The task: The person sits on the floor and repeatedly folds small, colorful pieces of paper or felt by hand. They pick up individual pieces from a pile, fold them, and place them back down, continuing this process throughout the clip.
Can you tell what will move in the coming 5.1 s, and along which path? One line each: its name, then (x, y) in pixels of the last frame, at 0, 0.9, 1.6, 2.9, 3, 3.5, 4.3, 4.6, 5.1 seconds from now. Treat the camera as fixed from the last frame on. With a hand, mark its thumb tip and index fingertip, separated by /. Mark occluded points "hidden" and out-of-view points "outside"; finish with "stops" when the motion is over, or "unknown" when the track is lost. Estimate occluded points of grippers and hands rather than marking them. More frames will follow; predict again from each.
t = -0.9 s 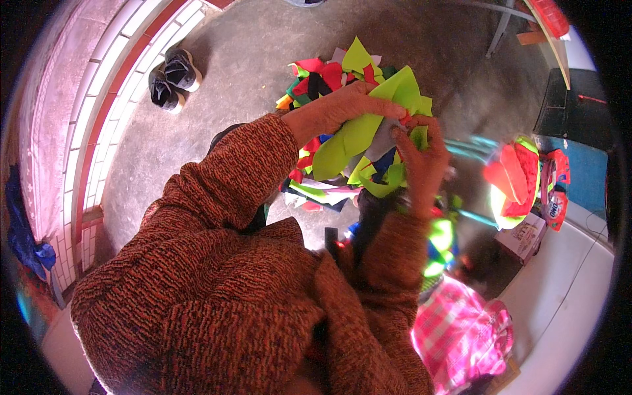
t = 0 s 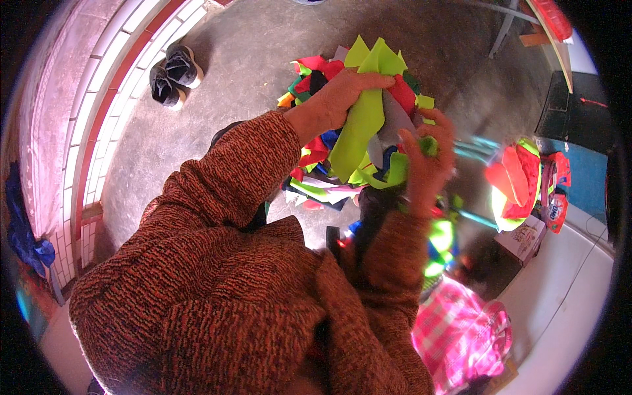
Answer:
lime green felt stack: (367, 107) (367, 110) (375, 108) (379, 102) (382, 102) (376, 83) (379, 93) (377, 99) (352, 109)
red felt scrap: (401, 94) (404, 112) (424, 116) (404, 145) (418, 147) hidden hidden hidden hidden
grey felt scrap: (393, 121) (401, 179) (411, 164) (388, 172) (397, 165) (432, 168) (448, 184) (472, 251) hidden
curved lime green felt strip: (393, 173) (393, 202) (393, 178) (382, 193) (385, 186) (403, 184) (416, 191) (447, 253) hidden
lime green felt triangle: hidden hidden hidden hidden (402, 123) (428, 123) (437, 142) (473, 224) (440, 235)
left hand: (391, 80)/(397, 84) (394, 82)/(400, 84) (397, 91)/(402, 88) (382, 70)/(397, 83) (381, 67)/(397, 79) (370, 58)/(387, 67) (372, 65)/(381, 60) (370, 50)/(387, 57) (360, 46)/(377, 50)
right hand: (404, 128)/(418, 130) (415, 130)/(417, 125) (444, 137)/(452, 136) (407, 130)/(413, 121) (426, 130)/(429, 125) (479, 151)/(463, 130) (492, 181)/(478, 169) (504, 257)/(497, 251) (457, 283)/(454, 283)

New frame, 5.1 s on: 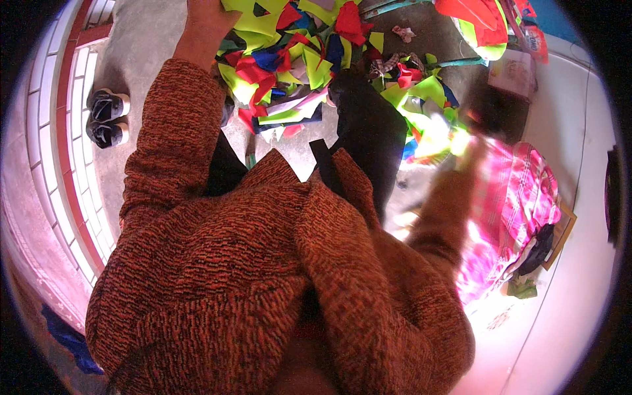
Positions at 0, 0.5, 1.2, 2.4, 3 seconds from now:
lime green felt stack: (253, 16) (271, 12) (313, 77) (324, 100) (331, 111)
left hand: outside outside (311, 69)/(319, 61) (317, 88)/(312, 62) (329, 109)/(332, 93)
right hand: (474, 135)/(471, 136) (370, 132)/(389, 111) (336, 111)/(362, 69) (338, 107)/(342, 69) (342, 101)/(341, 78)

